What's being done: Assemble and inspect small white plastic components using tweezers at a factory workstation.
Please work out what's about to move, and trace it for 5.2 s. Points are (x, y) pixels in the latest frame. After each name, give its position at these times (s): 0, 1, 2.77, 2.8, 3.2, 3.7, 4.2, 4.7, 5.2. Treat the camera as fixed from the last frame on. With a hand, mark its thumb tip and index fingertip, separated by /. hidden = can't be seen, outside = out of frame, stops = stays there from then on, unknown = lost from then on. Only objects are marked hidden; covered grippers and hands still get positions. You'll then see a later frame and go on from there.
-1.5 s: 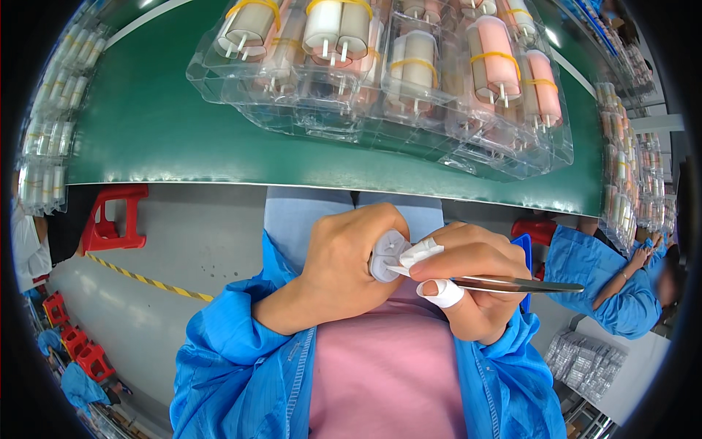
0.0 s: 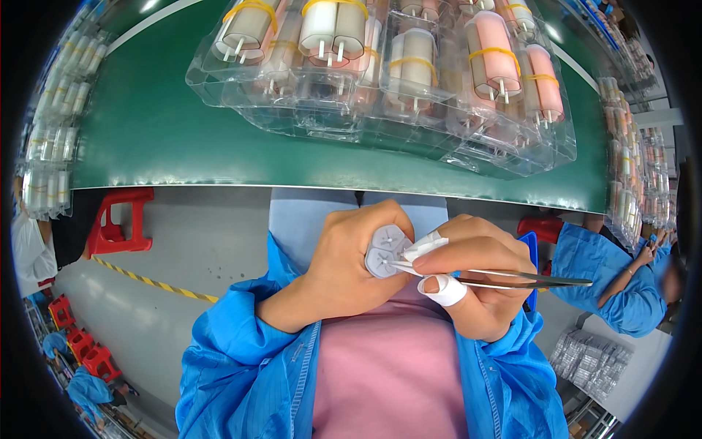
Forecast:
metal tweezers with white tips: (494, 279) (497, 252) (486, 271) (486, 270) (481, 279) (494, 259) stops
left hand: (423, 272)/(404, 245) (428, 265)/(422, 227) (413, 244)/(399, 237) (412, 243)/(398, 237) (410, 242)/(393, 232) (412, 233)/(392, 231) (420, 256)/(402, 244) (425, 261)/(404, 249) unknown
right hand: (415, 282)/(420, 263) (434, 264)/(441, 236) (411, 273)/(416, 258) (410, 272)/(415, 258) (404, 269)/(408, 254) (412, 261)/(421, 240) (420, 269)/(424, 245) (423, 261)/(424, 245) (422, 263)/(425, 244)

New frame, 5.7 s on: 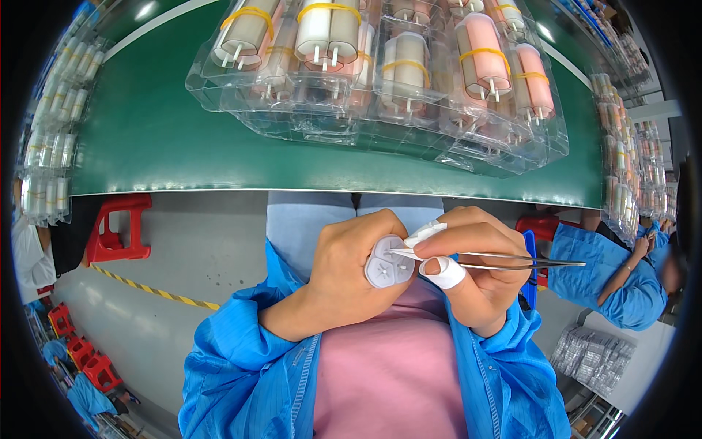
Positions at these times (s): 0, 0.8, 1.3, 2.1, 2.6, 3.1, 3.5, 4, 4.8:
metal tweezers with white tips: (488, 260) (498, 253) (490, 257) (481, 278) (479, 276) (480, 276) (480, 276) (480, 282) (481, 270)
rubber-banded white and grey tube bundle: (389, 262) (383, 259) (384, 257) (385, 255) (384, 253) stops
left hand: (421, 261)/(400, 250) (418, 260)/(400, 250) (420, 269)/(409, 243) (419, 263)/(401, 245) (418, 257)/(396, 243) (416, 257)/(397, 244) (414, 258)/(397, 242) (411, 247)/(394, 235) (416, 253)/(395, 241)
right hand: (416, 264)/(418, 247) (426, 257)/(429, 236) (421, 257)/(425, 237) (405, 286)/(412, 258) (402, 281)/(408, 261) (406, 280)/(411, 260) (406, 280)/(411, 260) (401, 276)/(405, 259) (404, 274)/(409, 255)

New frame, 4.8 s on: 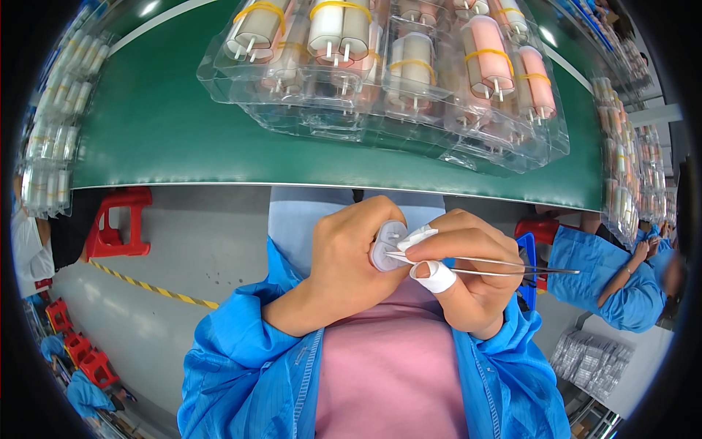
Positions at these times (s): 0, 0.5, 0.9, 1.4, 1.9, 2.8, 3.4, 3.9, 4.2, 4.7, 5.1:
metal tweezers with white tips: (483, 267) (479, 274) (487, 260) (485, 262) (487, 260) (486, 263) (497, 251) (485, 269) (496, 242) (501, 249) (513, 242)
rubber-banded white and grey tube bundle: (388, 246) (383, 248) (388, 258) (387, 259) (388, 257) (390, 253) (391, 251) (387, 253) (404, 234) (391, 244) (389, 242)
left hand: (417, 251)/(397, 238) (411, 244)/(392, 236) (414, 258)/(398, 244) (416, 257)/(397, 245) (416, 254)/(398, 243) (419, 250)/(399, 239) (417, 250)/(401, 239) (418, 253)/(399, 239) (414, 249)/(413, 212) (420, 255)/(406, 223) (416, 248)/(403, 233)
right hand: (406, 270)/(412, 251) (402, 272)/(405, 255) (417, 265)/(419, 244) (413, 264)/(415, 245) (416, 258)/(416, 241) (411, 254)/(414, 241) (429, 251)/(434, 234) (407, 262)/(412, 244) (435, 242)/(443, 212) (439, 257)/(446, 229) (470, 249)/(474, 224)

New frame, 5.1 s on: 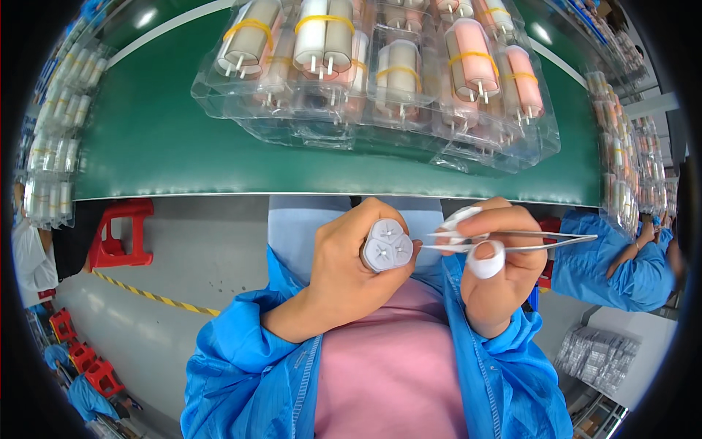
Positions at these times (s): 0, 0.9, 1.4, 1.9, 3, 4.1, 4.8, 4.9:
metal tweezers with white tips: (507, 240) (560, 170) (559, 171) (562, 232) (468, 259) (471, 259) (488, 238) (485, 244)
rubber-banded white and grey tube bundle: (386, 246) (418, 45) (399, 45) stops
rubber-banded pink and grey tube bundle: (472, 60) (472, 60) (434, 140) (384, 233) (382, 243) stops
left hand: (413, 250)/(399, 236) (441, 44)/outside (493, 99)/(505, 52) (422, 277)/(417, 198) (405, 247)/(391, 228) (406, 246)/(392, 230) (401, 245)/(389, 228) (405, 250)/(393, 231)
right hand: (464, 249)/(467, 225) (547, 153)/(542, 143) (544, 153)/(546, 139) (548, 219)/(552, 199) (388, 267)/(396, 241) (396, 264)/(402, 243) (408, 252)/(413, 229) (412, 255)/(417, 230)

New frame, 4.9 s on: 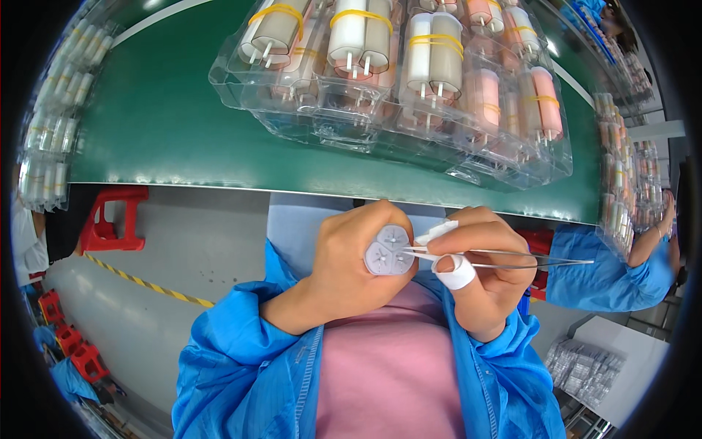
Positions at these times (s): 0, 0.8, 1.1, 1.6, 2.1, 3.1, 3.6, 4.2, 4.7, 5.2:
metal tweezers with white tips: (498, 259) (489, 257) (490, 259) (491, 256) (486, 268) (504, 238) (506, 248) (490, 287) (492, 277) (493, 278)
left hand: (413, 256)/(404, 238) (417, 259)/(407, 243) (417, 261)/(407, 245) (416, 261)/(406, 243) (417, 258)/(406, 244) (417, 270)/(414, 238) (422, 266)/(416, 230) (417, 267)/(414, 245) (424, 267)/(414, 246) unknown
right hand: (426, 264)/(434, 241) (419, 257)/(424, 235) (419, 259)/(424, 240) (422, 258)/(427, 236) (410, 262)/(415, 245) (458, 242)/(460, 209) (454, 252)/(457, 229) (413, 290)/(422, 269) (422, 284)/(426, 270) (420, 287)/(426, 267)

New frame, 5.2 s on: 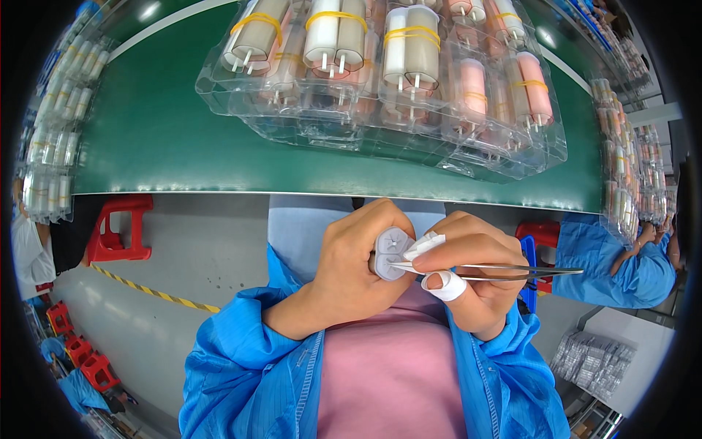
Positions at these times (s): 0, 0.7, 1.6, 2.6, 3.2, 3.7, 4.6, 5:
metal tweezers with white tips: (488, 271) (486, 281) hidden (489, 278) (488, 275) (490, 273) (517, 263) (503, 241)

